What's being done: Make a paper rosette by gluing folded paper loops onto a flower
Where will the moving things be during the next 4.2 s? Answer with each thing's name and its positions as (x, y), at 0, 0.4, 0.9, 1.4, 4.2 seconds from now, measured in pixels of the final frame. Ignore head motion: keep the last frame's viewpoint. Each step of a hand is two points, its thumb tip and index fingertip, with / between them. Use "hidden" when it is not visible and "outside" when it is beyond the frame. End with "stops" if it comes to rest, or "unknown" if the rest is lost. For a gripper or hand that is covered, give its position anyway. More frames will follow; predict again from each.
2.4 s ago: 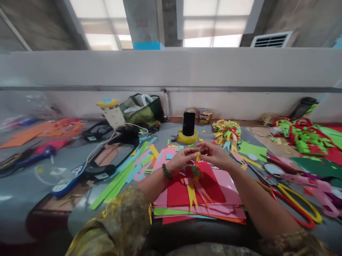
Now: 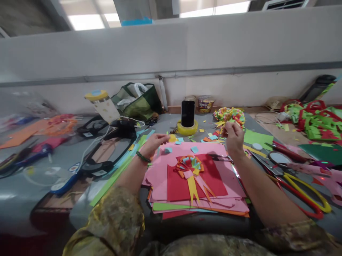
small yellow paper circle: (172, 139) (180, 149) stops
yellow paper scrap: (222, 124) (219, 124) (216, 125) (215, 125) hidden
light green paper sheet: (259, 139) (259, 139) (259, 139) (259, 139) (252, 138)
left hand: (172, 137)/(168, 141) (179, 152)/(177, 149) (138, 137)/(134, 142) (143, 158)/(140, 155) (148, 132)/(151, 130)
right hand: (224, 119)/(225, 130) (217, 123)/(221, 132) (215, 126)/(216, 124) (213, 129)/(215, 126) (240, 131)/(243, 128)

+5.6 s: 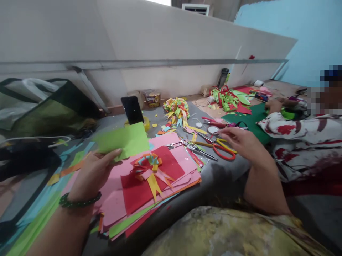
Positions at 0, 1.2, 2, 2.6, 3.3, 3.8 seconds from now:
light green paper sheet: (124, 141) (148, 152) (151, 150) (153, 148) (152, 151) (151, 151)
left hand: (125, 148)/(116, 156) (137, 158)/(146, 158) (153, 163)/(154, 157) (153, 162)/(152, 158) (157, 165)/(155, 170) (156, 166)/(151, 172)
right hand: (220, 135)/(216, 134) (162, 165)/(155, 170) (154, 160)/(162, 147) (157, 159)/(163, 139) (156, 161)/(161, 142) (156, 161)/(161, 143)

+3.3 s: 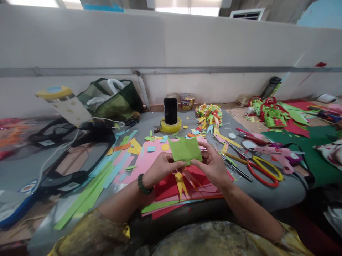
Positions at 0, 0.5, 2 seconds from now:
light green paper sheet: (185, 150) (185, 150) (179, 187)
left hand: (190, 165)/(185, 169) (190, 165)/(183, 169) (186, 184)/(180, 188)
right hand: (189, 161)/(194, 144) (189, 160)/(194, 145) (214, 172)/(207, 159)

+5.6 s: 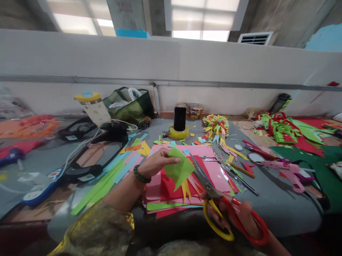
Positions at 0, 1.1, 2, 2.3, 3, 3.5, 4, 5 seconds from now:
light green paper sheet: (179, 168) (181, 174) (182, 179) (187, 184) (195, 165) (217, 158) (198, 140) (205, 139)
large scissors with red and yellow handles: (220, 201) (219, 201) (214, 203) (238, 188) (260, 174) (268, 179) stops
light green paper strip: hidden hidden hidden hidden hidden hidden (211, 132) (199, 140)
left hand: (184, 162)/(182, 165) (185, 172)/(184, 174) (187, 180)/(186, 182) (190, 186)/(180, 190) (191, 159)/(185, 159) (212, 152)/(204, 150) (195, 139)/(191, 137) (204, 135)/(199, 140)
right hand: (248, 205)/(203, 203) (244, 196)/(204, 209) (233, 192)/(200, 211) unknown

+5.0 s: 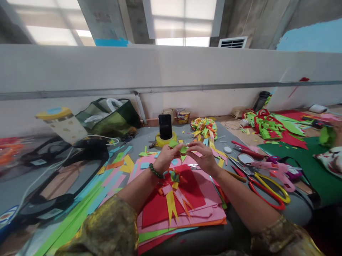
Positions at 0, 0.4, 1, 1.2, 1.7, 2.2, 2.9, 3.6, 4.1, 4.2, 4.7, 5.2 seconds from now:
large scissors with red and yellow handles: (256, 183) (256, 183) (253, 177) (256, 179) (263, 184) (247, 202) (239, 209) (238, 208) (265, 202) (270, 202) (282, 213) (256, 162)
light green paper strip: (184, 149) (188, 149) (191, 153) (191, 153) (191, 155) (196, 160) (202, 169) (203, 170) (188, 162) (198, 166) (209, 165) (209, 165)
left hand: (188, 144)/(185, 149) (190, 148)/(186, 148) (198, 157)/(190, 159) (197, 158)/(191, 160) (198, 156)/(192, 161) (205, 162)/(197, 167) (212, 170)/(203, 177) (214, 171)/(204, 178) (197, 163)/(195, 159) (199, 159)/(197, 157) (201, 154)/(198, 153) (202, 148)/(193, 147)
right hand: (186, 152)/(185, 154) (189, 149)/(192, 144) (252, 181)/(248, 180) (262, 190)/(254, 181) (260, 188)/(259, 172) (255, 221)/(227, 192) (228, 222)/(216, 195) (227, 218)/(220, 204) (251, 196)/(249, 187) (256, 195)/(256, 187) (270, 208)/(264, 194) (257, 176)/(228, 155)

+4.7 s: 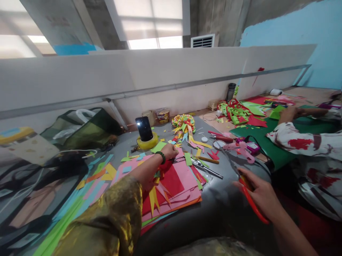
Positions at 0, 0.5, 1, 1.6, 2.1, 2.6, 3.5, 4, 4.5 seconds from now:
large scissors with red and yellow handles: (242, 181) (210, 144) (169, 160) (172, 167) (171, 167) (171, 167) (170, 167) stops
small light green paper piece: (176, 146) (170, 142) (142, 154) (141, 156) (142, 157) (142, 156) (141, 157) (140, 157) hidden
left hand: (181, 148)/(179, 148) (172, 142)/(166, 143) (145, 153)/(138, 156) (143, 154)/(142, 158) (145, 155)/(141, 159) (145, 155)/(140, 160) (145, 154)/(138, 158) (144, 156)/(139, 158) unknown
right hand: (232, 180)/(231, 170) (207, 155)/(194, 144) (156, 170)/(160, 162) (163, 179)/(163, 167) (162, 178)/(162, 165) (162, 178)/(162, 166) (161, 178)/(164, 168) (160, 179)/(163, 172) (158, 179)/(164, 173)

